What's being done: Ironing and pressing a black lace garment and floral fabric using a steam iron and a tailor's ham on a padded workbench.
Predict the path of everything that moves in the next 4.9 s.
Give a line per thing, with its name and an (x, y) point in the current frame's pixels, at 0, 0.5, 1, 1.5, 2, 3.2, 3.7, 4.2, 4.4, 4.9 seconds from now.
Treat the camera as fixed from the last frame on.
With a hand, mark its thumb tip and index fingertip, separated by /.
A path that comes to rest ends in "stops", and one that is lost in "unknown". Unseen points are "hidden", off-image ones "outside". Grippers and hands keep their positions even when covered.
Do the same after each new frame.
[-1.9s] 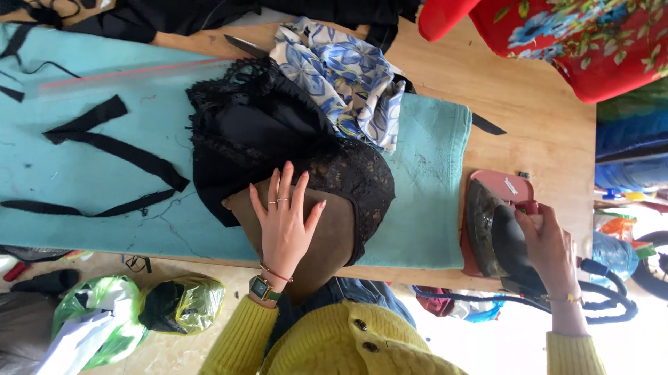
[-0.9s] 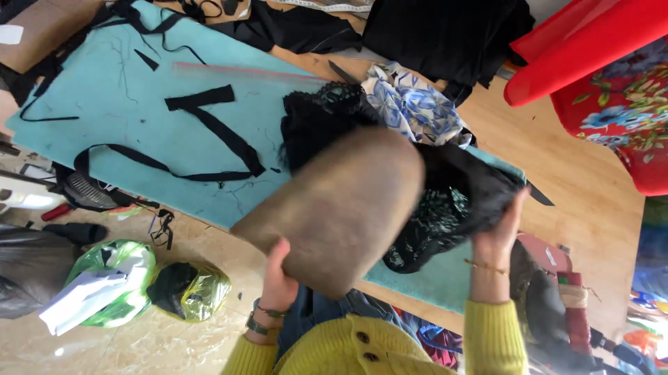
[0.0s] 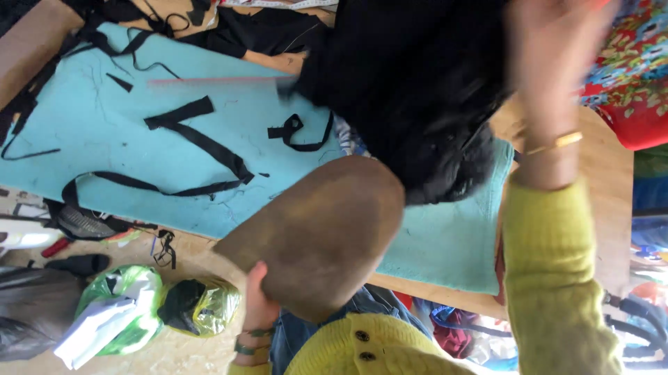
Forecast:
black lace garment: (412, 83) (436, 131) (485, 129) (510, 37) (423, 130) (412, 154) (415, 155) (426, 144) stops
brown tailor's ham: (318, 237) (358, 230) (383, 226) stops
left hand: (262, 262)/(276, 251) (318, 223)/(292, 204) (424, 138)/(422, 147) outside (345, 158)/(363, 151) (367, 201)/(347, 199) (394, 196)/(381, 183) (441, 244)/(441, 201) (429, 258)/(428, 202) (441, 259)/(436, 214)
right hand: (494, 56)/(488, 44) (506, 97)/(487, 93) (568, 92)/(576, 77) (646, 53)/outside (432, 221)/(434, 196) (460, 226)/(453, 215) (468, 204)/(453, 202) (446, 212)/(442, 190) (450, 213)/(450, 191) (437, 214)/(442, 203)

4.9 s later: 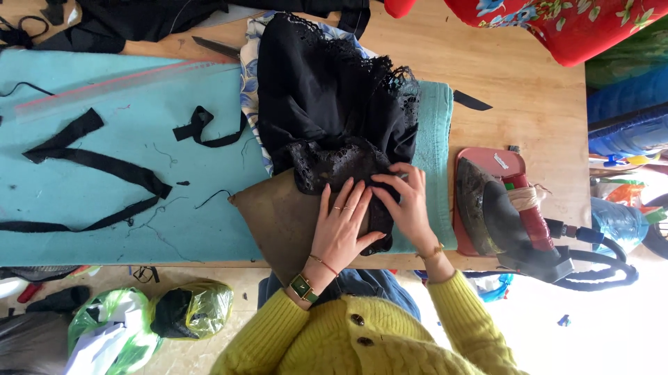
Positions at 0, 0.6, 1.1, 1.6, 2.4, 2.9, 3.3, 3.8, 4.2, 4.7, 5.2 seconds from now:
black lace garment: (336, 115) (337, 112) (337, 112) (337, 112) (337, 112) (337, 112) (337, 112) (338, 115) (364, 93) (425, 30) (339, 136)
brown tailor's ham: (292, 219) (292, 219) (292, 219) (292, 219) (292, 219) (292, 219) (292, 219) (312, 228) (322, 226) stops
steam iron with red handle: (504, 214) (504, 214) (503, 215) (405, 200) (384, 197) (446, 201) (500, 206) (505, 211) stops
left hand: (388, 234)/(373, 189) (392, 227)/(375, 184) (386, 233)/(376, 192) (342, 206)/(328, 178) (311, 191)/(309, 171) (311, 193)/(310, 170) (309, 191)/(282, 161) (299, 184)/(284, 177) (325, 188)/(298, 177) (376, 140)/(348, 96) (266, 153)/(259, 136)
right hand: (376, 187)/(378, 174) (525, 168)/(520, 161) (513, 195)/(515, 176) (403, 194)/(410, 169) (385, 192)/(393, 169) (443, 178)/(458, 164) (505, 178)/(514, 180) (396, 167)/(396, 162) outside outside (464, 158)/(455, 150)

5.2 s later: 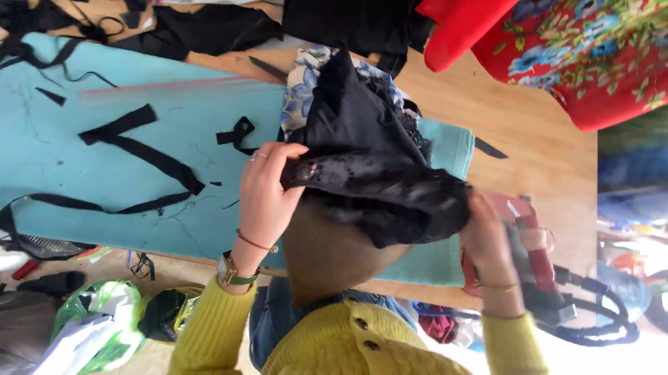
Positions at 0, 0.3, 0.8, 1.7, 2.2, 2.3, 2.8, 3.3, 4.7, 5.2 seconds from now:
black lace garment: (371, 161) (355, 164) (353, 156) (363, 139) stops
steam iron with red handle: (527, 260) (527, 260) (527, 260) (527, 260) (527, 260) (527, 260) (502, 263) (376, 230) (464, 263) (506, 256)
left hand: (304, 167)/(303, 151) (299, 210)/(273, 181) (289, 191)/(287, 192) (334, 223)/(335, 221) (341, 237)/(341, 223) (340, 237)/(341, 222) (341, 237)/(341, 223) (319, 236)/(322, 229) (315, 229)/(317, 225) (325, 217)/(326, 217)
right hand: (480, 199)/(472, 191) (424, 210)/(430, 203) (423, 173)/(425, 172) (429, 227)/(432, 225) (463, 232)/(473, 211) (512, 228)/(540, 215) (519, 240)/(519, 228) (377, 234)/(382, 212) (469, 239)/(483, 234) (517, 230)/(526, 239)

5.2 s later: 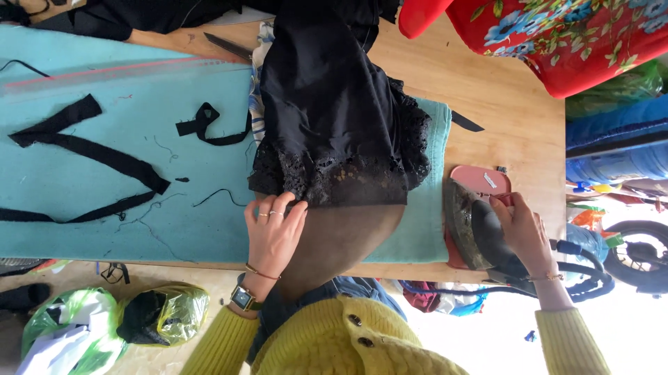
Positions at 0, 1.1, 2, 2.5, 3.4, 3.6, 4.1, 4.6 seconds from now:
black lace garment: (334, 120) (339, 131) (325, 132) (357, 127) (358, 13) (349, 6) (330, 120) (331, 118)
steam iron with red handle: (488, 229) (509, 244) stops
left hand: (303, 206)/(304, 206) (255, 137)/(254, 138) (297, 152)/(294, 125) (313, 172)/(330, 157) outside (297, 13)/(283, 43) (328, 215)/(338, 204) (348, 225)/(350, 192)
right hand: (495, 201)/(503, 209) (441, 139)/(437, 141) (376, 155)/(377, 126) (403, 75)/(394, 56) outside outside (409, 193)/(408, 189) (392, 188)/(381, 162)

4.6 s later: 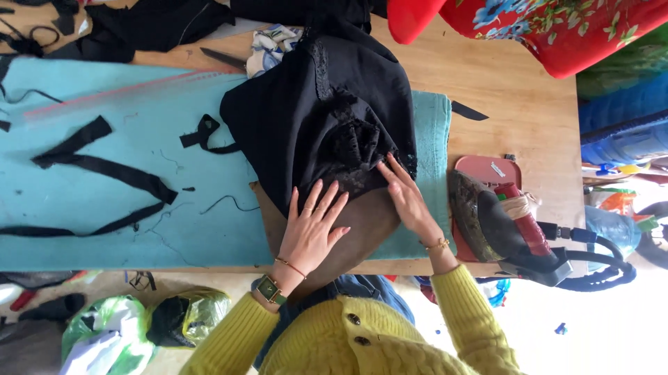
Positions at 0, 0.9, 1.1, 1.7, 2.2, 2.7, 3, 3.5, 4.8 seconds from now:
steam iron with red handle: (499, 221) (496, 224) (455, 225) (385, 211) (365, 217) (360, 220) (368, 223) (451, 243) (469, 226)
left hand: (348, 224)/(348, 192) (331, 244)/(326, 222) (331, 244)/(327, 223) (327, 244)/(318, 230) (318, 248)/(310, 237) (273, 247)/(268, 240) (290, 239)/(289, 236) (315, 233)/(315, 227) (335, 208)/(337, 190)
right hand: (390, 185)/(378, 161) (507, 198)/(507, 184) (462, 206)/(469, 186) (390, 208)/(397, 184) (373, 222)/(382, 199) (367, 225)/(376, 204) (373, 222)/(382, 198) (445, 226)/(453, 214) (453, 200)/(461, 187)

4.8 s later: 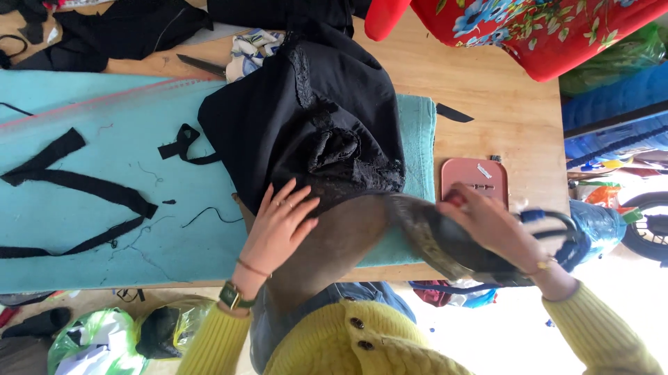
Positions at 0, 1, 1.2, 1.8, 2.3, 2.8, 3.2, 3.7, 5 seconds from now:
black lace garment: (308, 123) (295, 118) (299, 134) (317, 125) (310, 149) (310, 145) (309, 34) (307, 131) (316, 141)
steam iron with red handle: (449, 237) (463, 240) stops
left hand: (316, 220)/(318, 201) (313, 189)/(307, 212) (332, 194)/(317, 193) (211, 146)/(222, 137) (244, 180)/(252, 176) (244, 144)/(240, 144) (243, 71)/(248, 54) (293, 231)/(295, 219) (322, 231)/(311, 192)
right hand: (435, 208)/(442, 194) (324, 178)/(285, 164) (274, 106)/(263, 86) (430, 151)/(422, 121) (406, 167)/(406, 166) (394, 147)/(393, 138) (446, 58)/(444, 69) (400, 207)/(400, 196) (417, 212)/(425, 183)

